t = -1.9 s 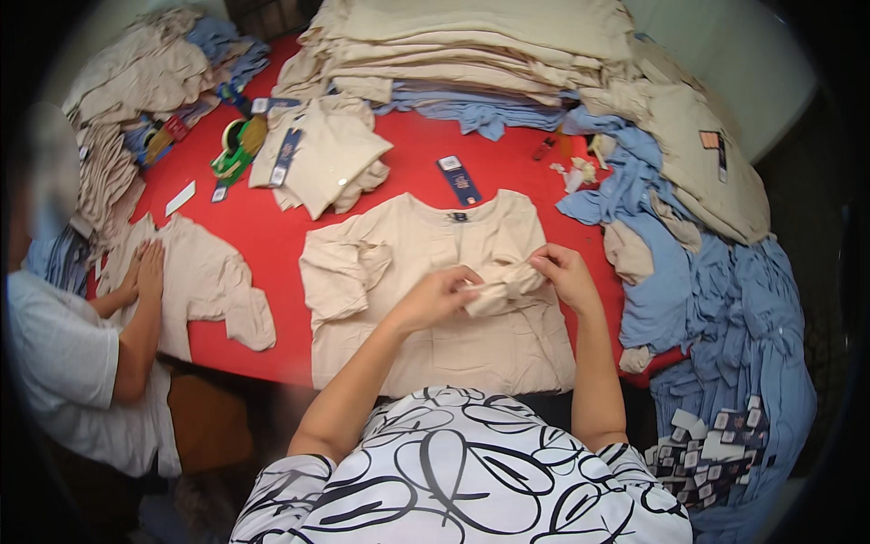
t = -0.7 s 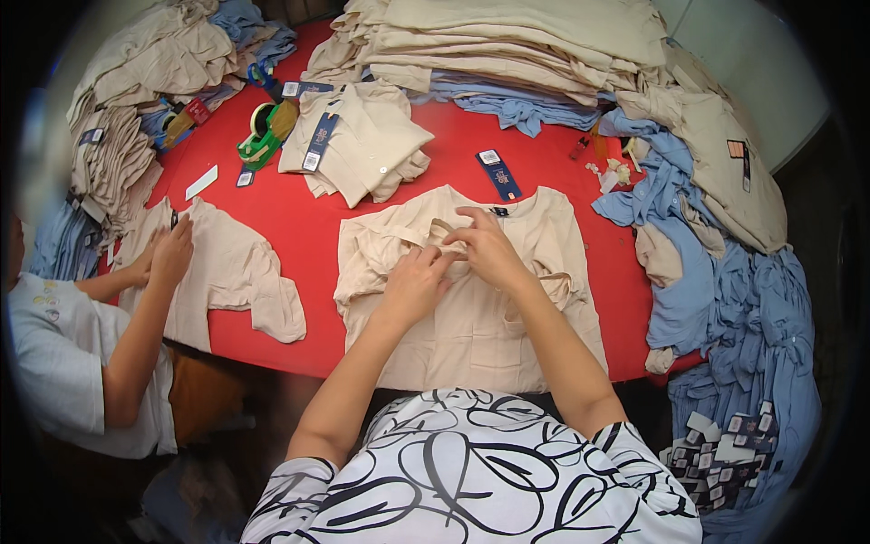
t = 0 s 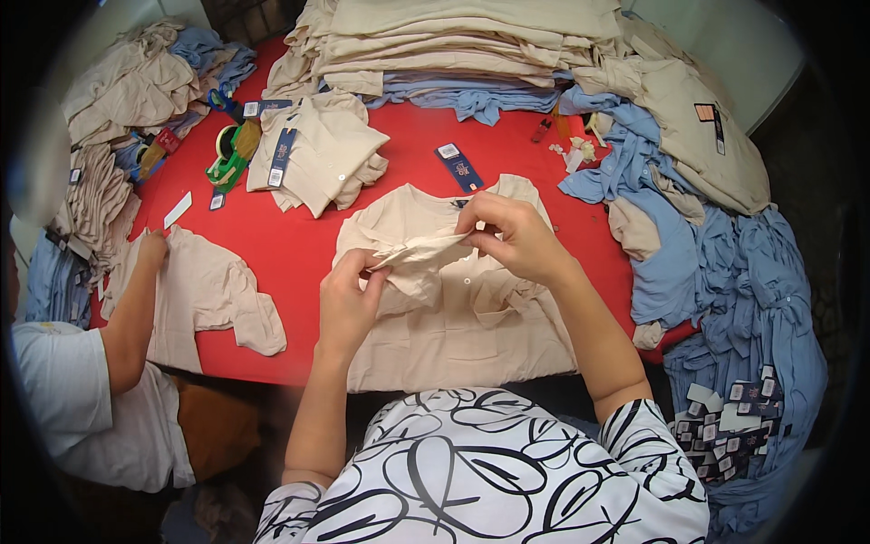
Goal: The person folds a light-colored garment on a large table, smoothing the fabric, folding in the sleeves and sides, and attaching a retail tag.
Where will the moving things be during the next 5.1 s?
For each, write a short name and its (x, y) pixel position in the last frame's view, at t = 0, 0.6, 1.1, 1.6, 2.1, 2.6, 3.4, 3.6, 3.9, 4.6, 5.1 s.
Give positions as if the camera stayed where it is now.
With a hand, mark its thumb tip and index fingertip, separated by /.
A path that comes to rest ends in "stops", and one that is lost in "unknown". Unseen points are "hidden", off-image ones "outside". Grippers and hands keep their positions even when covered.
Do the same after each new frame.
left hand: (385, 269)/(379, 261) (437, 301)/(445, 286) (400, 286)/(383, 281) (408, 247)/(409, 256) (497, 187)/(483, 190) (433, 238)/(427, 224) (467, 261)/(482, 255) (460, 260)/(473, 257) (472, 257)/(481, 257) (483, 261)/(487, 258) (486, 248)/(473, 250)
right hand: (468, 240)/(464, 232) (493, 261)/(473, 269) (477, 255)/(464, 247) (478, 213)/(477, 209) (435, 201)/(425, 190) (491, 191)/(486, 176) (516, 214)/(519, 217) (493, 231)/(497, 224) (511, 241)/(501, 236) (527, 253)/(512, 245) (504, 252)/(506, 251)

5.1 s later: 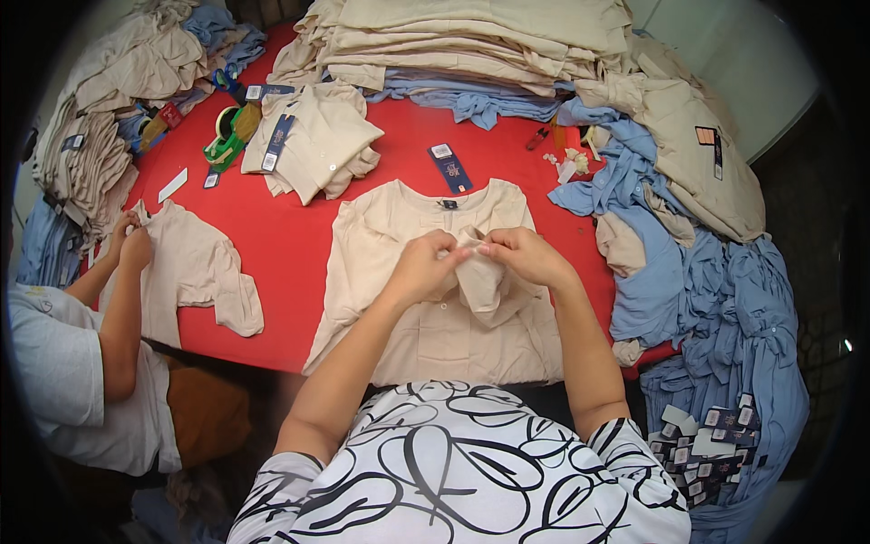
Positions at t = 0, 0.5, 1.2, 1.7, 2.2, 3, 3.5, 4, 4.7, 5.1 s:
left hand: (468, 250)/(455, 251) (436, 237)/(426, 245) (457, 276)/(454, 262) (429, 300)/(438, 286) (417, 313)/(427, 305) (400, 291)/(400, 282) (400, 303)/(398, 300) (395, 312)/(399, 305) (412, 302)/(414, 297) (455, 351)/(457, 340)
right hand: (485, 255)/(488, 255) (510, 254)/(507, 251) (492, 254)/(477, 249) (485, 267)/(473, 253) (496, 263)/(497, 259) (482, 258)/(479, 251) (478, 269)/(477, 261) (489, 276)/(490, 268) (491, 249)/(491, 245) (501, 291)/(499, 288)

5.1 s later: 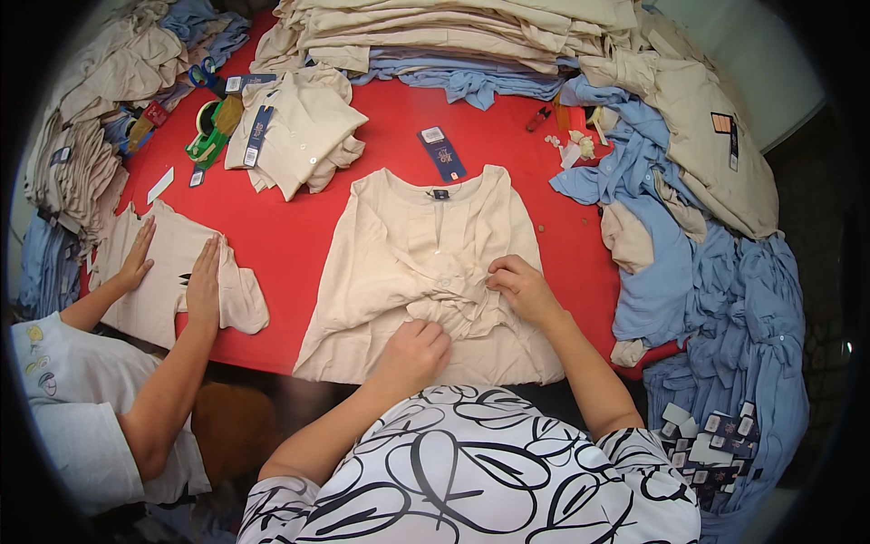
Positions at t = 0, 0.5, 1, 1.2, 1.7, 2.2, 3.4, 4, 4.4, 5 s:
red and black thread snips: (538, 118) (538, 118) (524, 134) (518, 140) (475, 282) (459, 290) (426, 199) (416, 209) (419, 205) (523, 146)
left hand: (445, 352)/(447, 340) (448, 294)/(450, 283) (446, 294)/(443, 291) (448, 286)/(446, 281) (457, 293)/(451, 283) (445, 283)/(442, 283) (406, 211)/(404, 205) (401, 202)/(399, 200) (403, 200)/(399, 198) (355, 237)/(343, 237)
right hand: (495, 286)/(493, 283) (507, 188)/(507, 184) (518, 117)/(520, 107) (521, 146)/(512, 134) (471, 296)/(464, 265) (460, 298)/(459, 287) (417, 210)/(425, 194) (419, 222)/(422, 211) (420, 216)/(423, 201) (521, 159)/(524, 147)

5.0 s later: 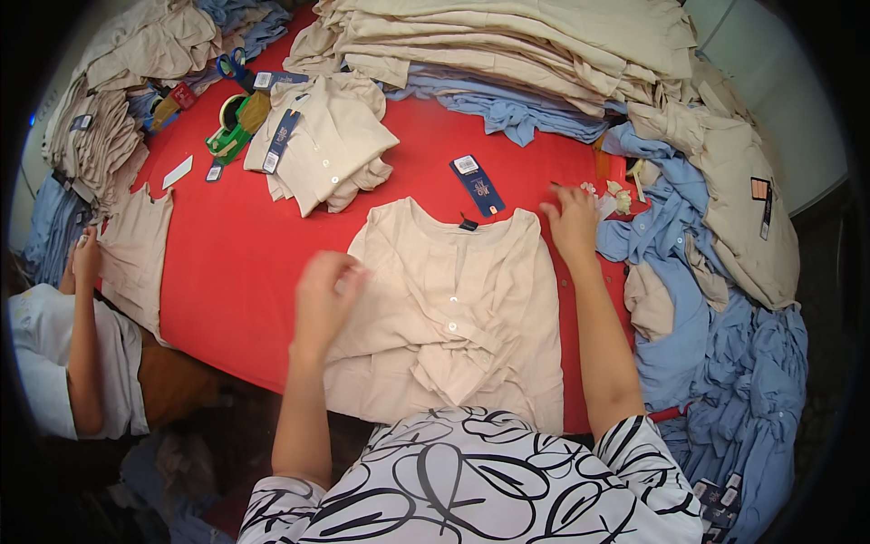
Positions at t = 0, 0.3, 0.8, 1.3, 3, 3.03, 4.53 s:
cream buttoned blouse: (446, 320) (450, 325) (416, 329) (415, 324) (413, 329) (412, 331) (420, 336)
left hand: (366, 272)/(354, 269) (388, 297)/(388, 287) (397, 297)/(400, 283) (449, 326)/(441, 272) (439, 373)/(445, 309) (439, 374)/(444, 310) unknown
right hand: (550, 204)/(555, 191) (493, 360)/(500, 318) (538, 301)/(525, 288) (451, 241)/(459, 233) (449, 353)/(451, 346) (449, 354)/(450, 347) (441, 362)/(443, 350)

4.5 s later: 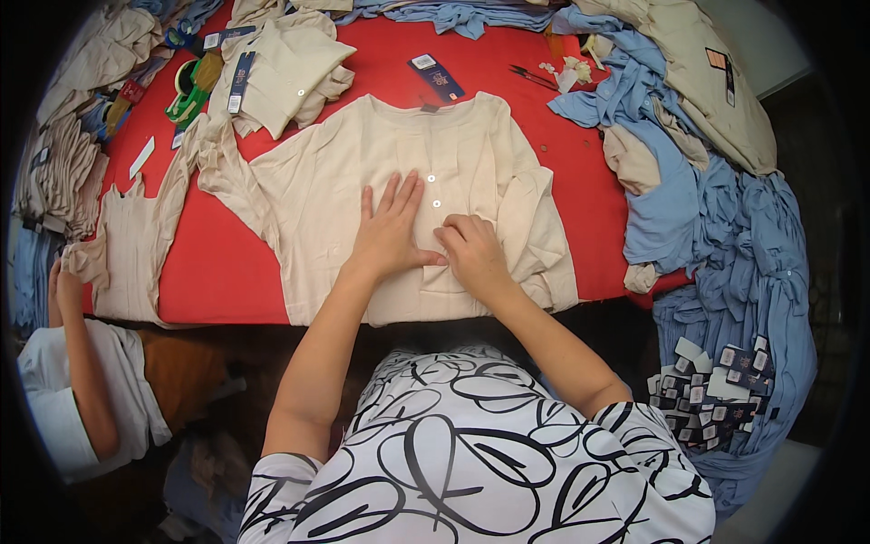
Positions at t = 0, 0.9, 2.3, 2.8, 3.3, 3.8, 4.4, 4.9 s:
cream buttoned blouse: (415, 218) (443, 217) (415, 190) (423, 195) (422, 190) (402, 195) (399, 195) (404, 30)
right hand: (441, 245)/(440, 231) (643, 179)/(628, 179) (566, 244)/(573, 243) (577, 251)/(575, 248) (574, 230)/(575, 232) (538, 298)/(532, 310) (510, 266)/(493, 254) (749, 29)/(738, 7)

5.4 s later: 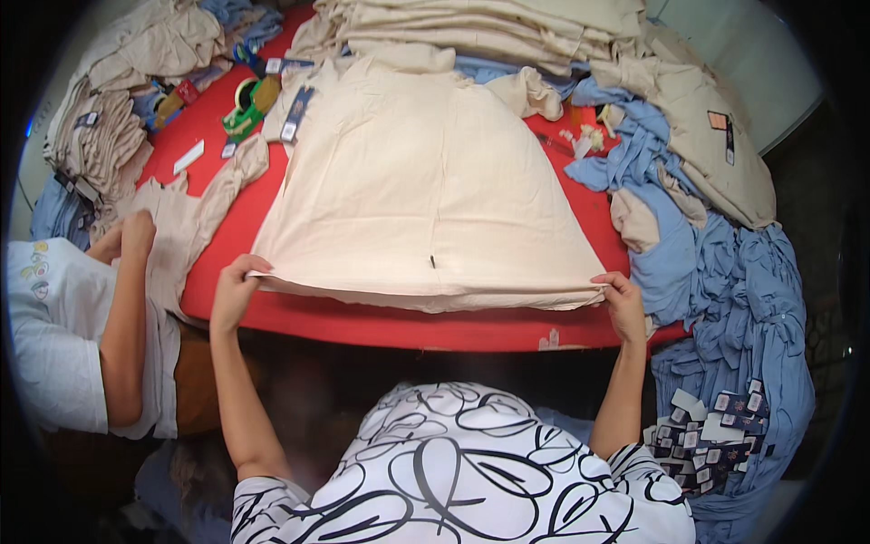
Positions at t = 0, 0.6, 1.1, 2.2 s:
cream buttoned blouse: (428, 197) (435, 238) (448, 246) (445, 240)
left hand: (256, 282)/(265, 275) (402, 276)/(404, 247) (430, 255)/(427, 225) (439, 216)/(431, 181)
right hand: (605, 292)/(596, 280) (489, 281)/(497, 252) (470, 259)/(474, 232) (460, 217)/(467, 190)

